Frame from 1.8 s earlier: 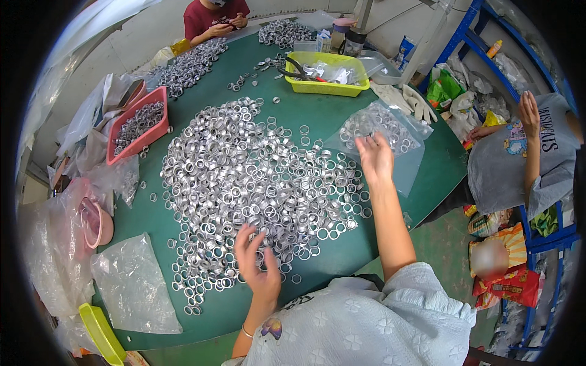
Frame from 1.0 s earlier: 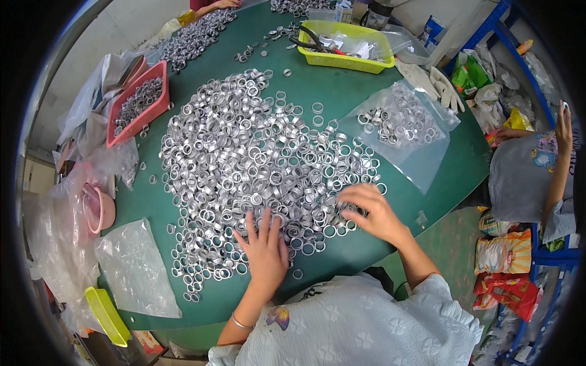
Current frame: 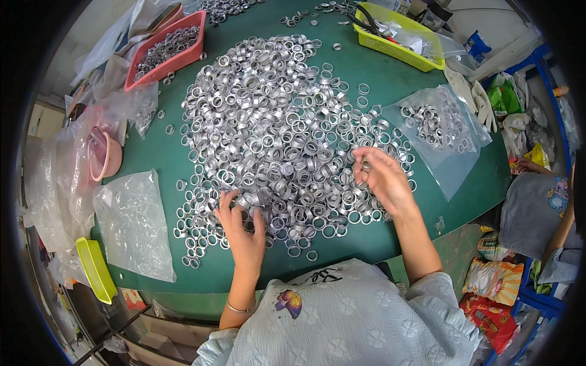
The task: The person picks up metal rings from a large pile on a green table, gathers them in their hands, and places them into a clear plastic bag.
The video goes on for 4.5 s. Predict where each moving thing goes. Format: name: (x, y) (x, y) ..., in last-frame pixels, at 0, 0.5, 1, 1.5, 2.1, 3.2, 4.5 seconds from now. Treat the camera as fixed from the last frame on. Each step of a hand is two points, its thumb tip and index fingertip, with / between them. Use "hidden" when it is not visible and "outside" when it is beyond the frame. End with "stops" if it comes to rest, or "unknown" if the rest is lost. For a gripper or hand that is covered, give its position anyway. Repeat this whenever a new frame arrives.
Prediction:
handful of metal rings: hidden hidden (255, 212) (273, 217) hidden (306, 255) (305, 249)
few silver metal rings: (365, 167) (370, 168) (350, 161) (336, 193) (330, 207) hidden hidden
left hand: (257, 212)/(248, 208) (253, 215)/(248, 208) (261, 216)/(254, 209) (267, 227)/(266, 206) (289, 210)/(283, 188) (311, 236)/(324, 235) (307, 225)/(323, 223)
right hand: (361, 161)/(353, 159) (361, 167)/(368, 163) (349, 162)/(349, 159) (352, 190)/(336, 190) (342, 201)/(320, 192) (326, 202)/(323, 190) (346, 205)/(345, 184)

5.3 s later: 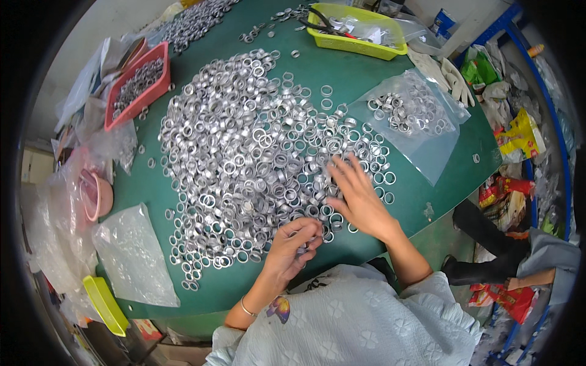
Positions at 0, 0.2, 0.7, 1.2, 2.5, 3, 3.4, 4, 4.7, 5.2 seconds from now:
handful of metal rings: (303, 246) (295, 236) (325, 240) (339, 240) (331, 235) (335, 232) (332, 233) (332, 233) (333, 230) (336, 230)
few silver metal rings: hidden hidden hidden hidden hidden (370, 147) (362, 140) (363, 139) (364, 180) (359, 187)
left hand: (308, 226)/(314, 226) (296, 205)/(308, 211) (339, 212)/(342, 200) (347, 219)/(352, 209) (331, 222)/(339, 214) (336, 217)/(347, 208) (334, 218)/(343, 207) (333, 218)/(343, 207) (334, 214)/(346, 200) (330, 207)/(347, 204)
right hand: (331, 200)/(329, 175) (341, 236)/(330, 220) (360, 202)/(363, 199) (377, 187)/(383, 179) (377, 185)/(376, 174) (366, 157)/(365, 145) (364, 145)/(361, 143) (359, 147)/(357, 146) (363, 191)/(358, 188) (359, 205)/(362, 196)

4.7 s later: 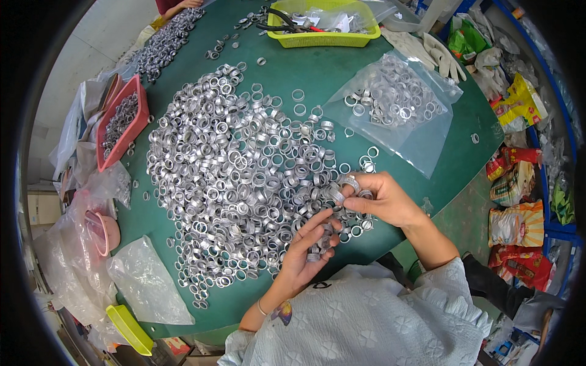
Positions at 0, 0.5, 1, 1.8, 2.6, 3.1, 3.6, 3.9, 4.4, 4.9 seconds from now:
few silver metal rings: hidden hidden hidden (341, 145) hidden hidden hidden (324, 144) hidden hidden
left hand: (317, 228)/(330, 210) (314, 220)/(334, 212) (309, 226)/(335, 215) (305, 235)/(319, 223) (315, 237)/(332, 222) (310, 234)/(321, 218) (309, 234)/(321, 216) (305, 234)/(319, 215) (296, 219)/(311, 208) (310, 236)/(322, 229)
right hand: (344, 203)/(339, 200) (342, 216)/(345, 206) (328, 133)/(320, 121) (345, 149)/(334, 143) (334, 154)/(310, 147) (330, 139)/(309, 133) (301, 149)/(299, 134) (320, 153)/(328, 145) (307, 190)/(300, 185) (298, 180)/(293, 164)

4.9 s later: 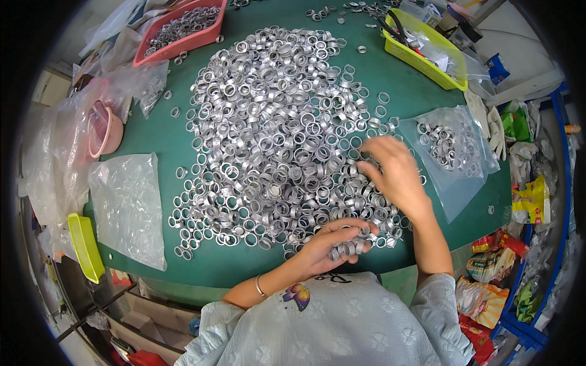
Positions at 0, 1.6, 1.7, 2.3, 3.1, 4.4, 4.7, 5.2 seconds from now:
handful of metal rings: (348, 247) (346, 262) (346, 262) (341, 253) (340, 250) (338, 245) stops
silver metal ring: hidden (353, 156) (357, 157) (362, 183) hidden hidden hidden hidden
few silver metal rings: hidden hidden hidden hidden hidden (370, 156) (340, 151) (337, 151)
left hand: (352, 229)/(365, 227) (358, 245)/(371, 243) (357, 244)/(371, 242) (349, 233)/(364, 230) (340, 230)/(357, 229) (343, 235)/(358, 218) stops
right hand: (359, 172)/(363, 156) (357, 160)/(362, 155) (362, 158)/(366, 153) (367, 189)/(363, 184) (345, 154)/(346, 147) (373, 159)/(375, 155) (339, 153)/(345, 150) (337, 152)/(345, 153)

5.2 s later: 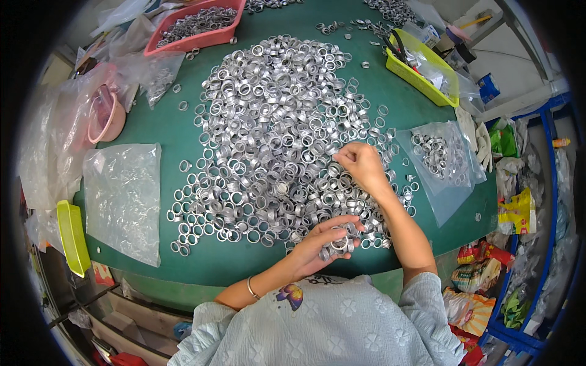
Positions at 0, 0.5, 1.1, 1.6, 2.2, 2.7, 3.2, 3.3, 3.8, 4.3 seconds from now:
handful of metal rings: (340, 242) (337, 241) (333, 235) (333, 243) (328, 242) (320, 237) stops
few silver metal rings: (336, 156) (348, 179) hidden hidden hidden hidden hidden hidden hidden hidden
few silver metal rings: hidden hidden hidden (359, 150) (350, 137) (380, 119) (371, 125) (372, 125) (376, 124) (377, 117)
left hand: (344, 232)/(357, 218) (341, 227)/(355, 214) (324, 217)/(342, 210) (327, 228)/(350, 218) (319, 227)/(342, 218) (308, 223)/(328, 214) (306, 224)/(326, 213) (309, 225)/(328, 214) stops
right hand: (336, 158)/(343, 159) (352, 190)/(354, 187) (347, 146)/(349, 130) (357, 161)/(354, 149) (348, 150)/(346, 140) (387, 112)/(378, 112) (359, 124)/(368, 126) (357, 116)/(367, 115) (361, 132)/(362, 129) (365, 117)/(370, 116)

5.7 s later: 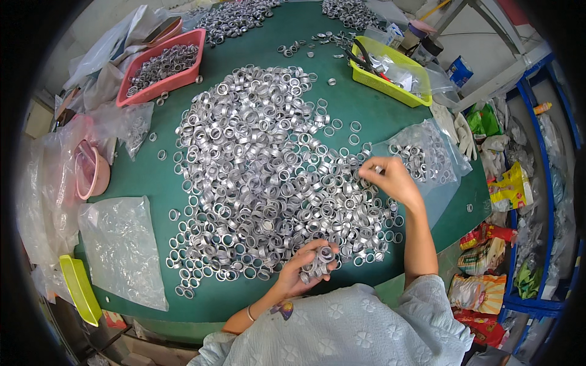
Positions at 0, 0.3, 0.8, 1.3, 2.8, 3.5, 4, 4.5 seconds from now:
handful of metal rings: (318, 264) (317, 263) (317, 264) (326, 274) hidden hidden hidden hidden
few silver metal rings: (364, 171) (362, 180) (356, 200) (352, 246) hidden hidden hidden hidden
left hand: (306, 255)/(323, 241) (308, 255)/(324, 243) (307, 254)/(322, 239) (323, 257)/(336, 246) (407, 154)/(406, 142) (283, 271)/(286, 254) (237, 271)/(234, 259) (215, 228)/(209, 227)
right hand: (362, 175)/(363, 167) (346, 160)/(347, 156) (348, 207)/(352, 197) (347, 256)/(344, 237) (419, 173)/(420, 173) (285, 238)/(267, 219) (327, 216)/(320, 207) (290, 200)/(292, 191)

